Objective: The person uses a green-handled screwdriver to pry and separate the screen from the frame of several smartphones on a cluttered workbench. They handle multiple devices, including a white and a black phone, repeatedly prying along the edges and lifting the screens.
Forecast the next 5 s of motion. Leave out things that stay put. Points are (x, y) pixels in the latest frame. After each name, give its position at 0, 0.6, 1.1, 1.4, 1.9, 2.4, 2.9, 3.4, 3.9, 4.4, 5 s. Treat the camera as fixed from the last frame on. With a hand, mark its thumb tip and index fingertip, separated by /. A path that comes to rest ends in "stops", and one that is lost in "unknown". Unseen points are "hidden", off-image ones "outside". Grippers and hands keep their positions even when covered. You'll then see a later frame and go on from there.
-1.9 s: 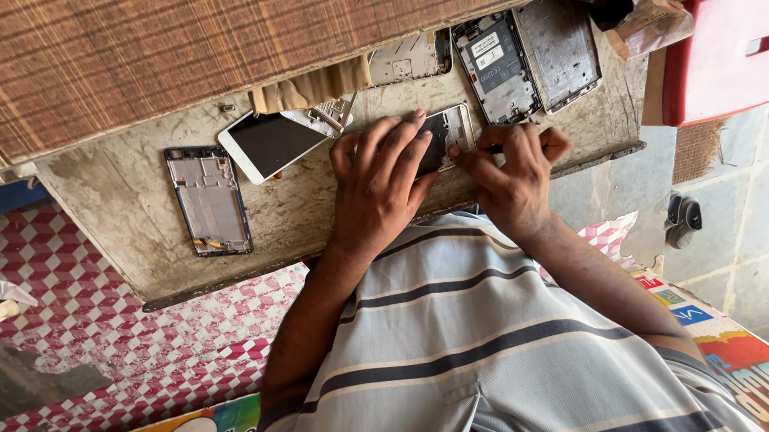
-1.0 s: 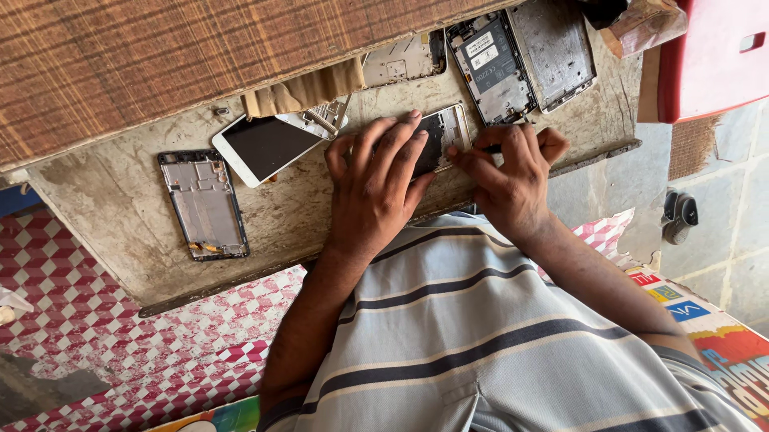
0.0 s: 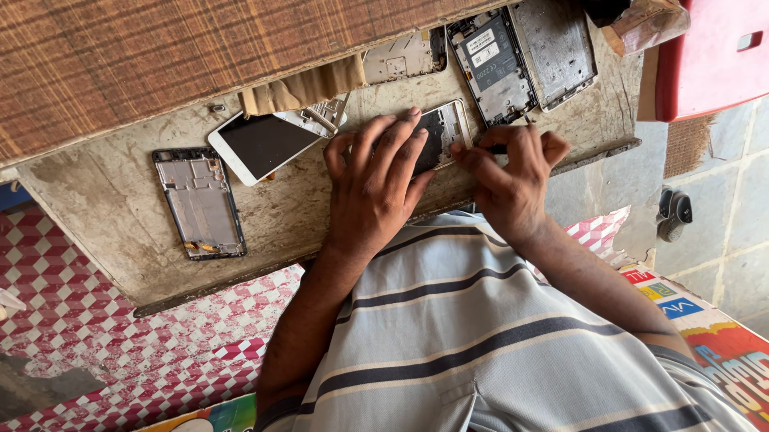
white phone frame with dark inner panel: (415, 143) (417, 145) (416, 146) (415, 145) (414, 144) (413, 144) (413, 145) (412, 144) (413, 143) (412, 141) (400, 157)
green-handled screwdriver: (496, 150) (491, 153) (493, 149) (487, 152) (487, 152) (484, 154) (481, 155) (477, 157) (478, 158) (550, 146) (556, 168)
left hand: (431, 172)/(419, 131) (430, 172)/(420, 131) (429, 174)/(419, 132) (430, 174)/(421, 134) (430, 174)/(420, 132) (429, 174)/(419, 133) (430, 174)/(420, 132) (428, 174)/(420, 132) (432, 172)/(420, 130) (432, 172)/(421, 132) (405, 170)/(426, 149)
right hand: (469, 163)/(451, 152) (466, 162)/(446, 152) (469, 166)/(447, 150) (459, 167)/(441, 155) (453, 162)/(441, 156) (450, 165)/(440, 160) (451, 167)/(444, 166) (453, 164)/(439, 159) (459, 161)/(442, 159) (550, 127)/(548, 108) (568, 143)/(566, 142)

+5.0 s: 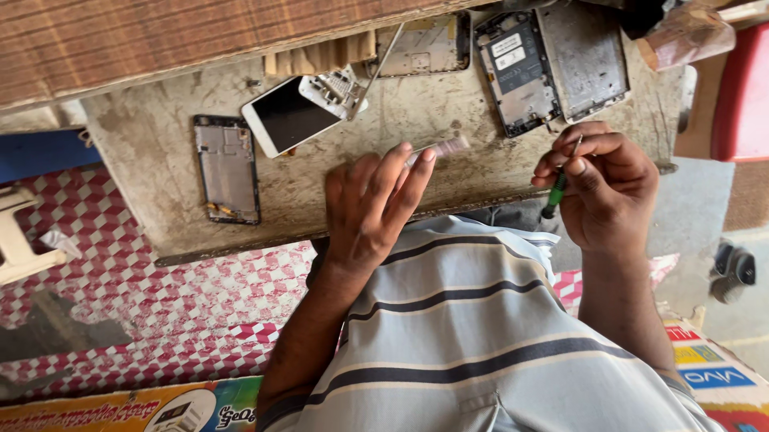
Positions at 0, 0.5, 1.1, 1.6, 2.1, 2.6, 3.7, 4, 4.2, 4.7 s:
white phone frame with dark inner panel: (415, 158) (405, 165) (394, 156) (324, 179) (256, 195) (414, 204) (433, 158) stops
green-handled screwdriver: (559, 186) (571, 182) (581, 172) (589, 166) (674, 146) (542, 199) (680, 231) (653, 222) (641, 217) (579, 213)
left hand: (408, 171)/(426, 154) (406, 188)/(403, 180) (374, 179)/(366, 171) (292, 197)/(279, 188) (219, 214)/(207, 211) (365, 184)/(369, 173) (312, 232)/(321, 231) (314, 214)/(325, 208) (246, 234)/(254, 223) (311, 215)/(310, 206)
right hand: (574, 162)/(572, 161) (586, 161)/(586, 160) (608, 147)/(603, 142) (608, 153)/(618, 114) (725, 205)/(627, 151) (509, 189)/(506, 166) (681, 203)/(691, 186) (567, 206)/(567, 198) (597, 188)/(596, 179) (558, 198)/(555, 193)

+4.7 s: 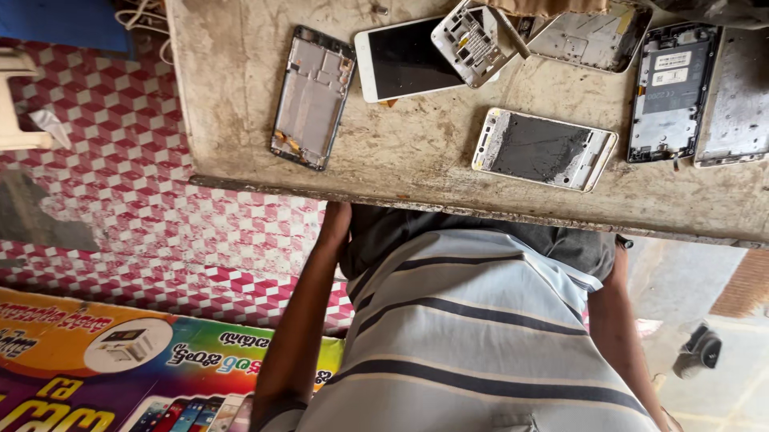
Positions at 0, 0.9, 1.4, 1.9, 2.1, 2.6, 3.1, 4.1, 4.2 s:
white phone frame with dark inner panel: (543, 150) (543, 150) (543, 150) (537, 147) (533, 149) (531, 145) (527, 141) stops
green-handled screwdriver: (624, 242) (703, 301) (645, 252) (587, 147) (585, 142) (573, 151) (565, 153) (565, 152) (569, 147)
left hand: (354, 174)/(351, 164) (271, 207)/(272, 202) (490, 189)/(455, 103) (496, 178)/(501, 80) (500, 172)/(503, 82) (500, 162)/(499, 81) (497, 158)/(497, 78) (495, 160)/(490, 80) (494, 161)/(490, 81)
right hand: (607, 222)/(603, 216) (724, 274)/(700, 255) (629, 242)/(633, 223) (541, 136)/(553, 121) (535, 132)/(549, 118) (527, 125)/(540, 116) (517, 127)/(533, 117) stops

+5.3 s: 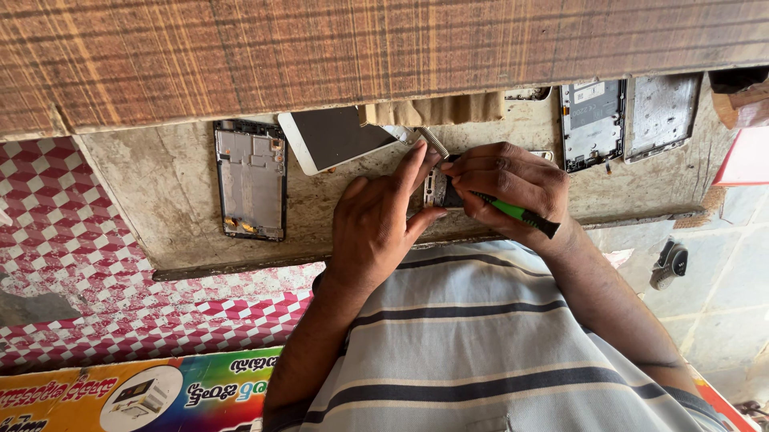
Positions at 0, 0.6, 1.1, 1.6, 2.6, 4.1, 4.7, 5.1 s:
green-handled screwdriver: (503, 208) (507, 203) (503, 206) (501, 211) (526, 198) (514, 152) (504, 165) (506, 155)
right hand: (456, 190)/(461, 179) (454, 185)/(457, 180) (456, 186)/(459, 181) (454, 192)/(456, 181) (472, 197)/(475, 176) (477, 162)/(564, 139) (469, 169)/(540, 154) (468, 163)/(539, 141)

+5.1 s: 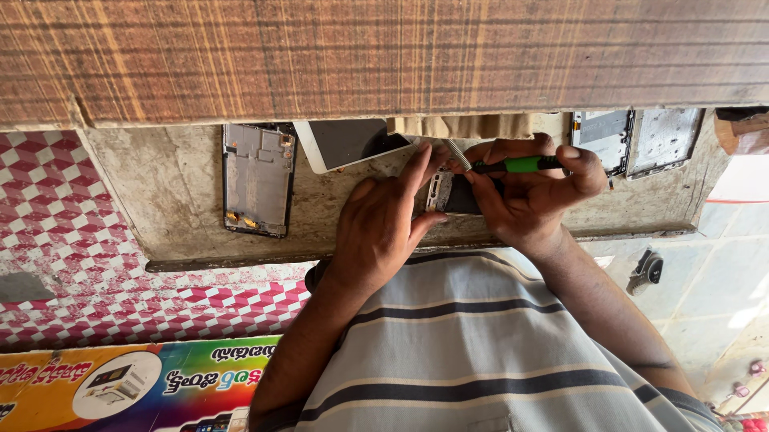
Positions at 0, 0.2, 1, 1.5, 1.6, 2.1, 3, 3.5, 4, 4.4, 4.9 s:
left hand: (444, 219)/(423, 150) (445, 219)/(426, 171) (444, 220)/(433, 205) stops
right hand: (474, 171)/(551, 152) (474, 172)/(547, 158) (474, 172)/(546, 141) (472, 169)/(536, 149) (473, 167)/(535, 149) (473, 165)/(546, 138) (473, 165)/(544, 141) (470, 170)/(539, 149) (465, 172)/(531, 157) (466, 169)/(535, 154) (468, 168)/(537, 142)

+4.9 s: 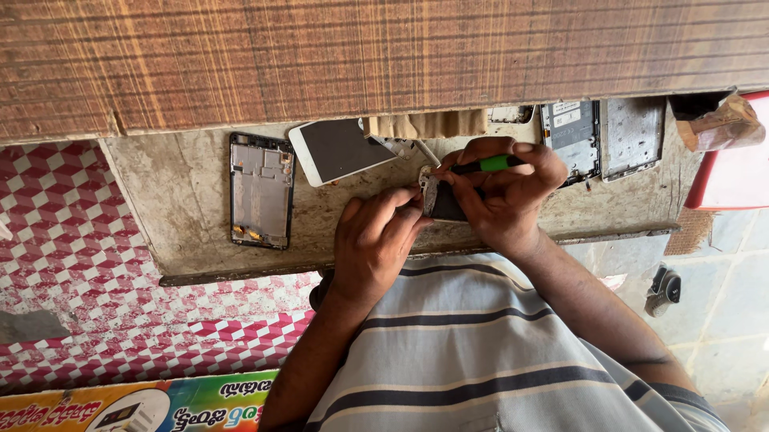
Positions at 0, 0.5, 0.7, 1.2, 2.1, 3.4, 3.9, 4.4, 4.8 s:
green-handled screwdriver: (488, 164) (490, 164) (490, 163) (500, 169) (479, 180) (492, 172) (497, 165) (496, 165) (480, 177)
right hand: (452, 177)/(507, 150) (455, 176)/(510, 145) (455, 176)/(511, 145) (464, 175)/(527, 154) (447, 182)/(471, 167) (458, 170)/(523, 155) (460, 176)/(520, 155) (462, 174)/(522, 151) (450, 180)/(505, 166)

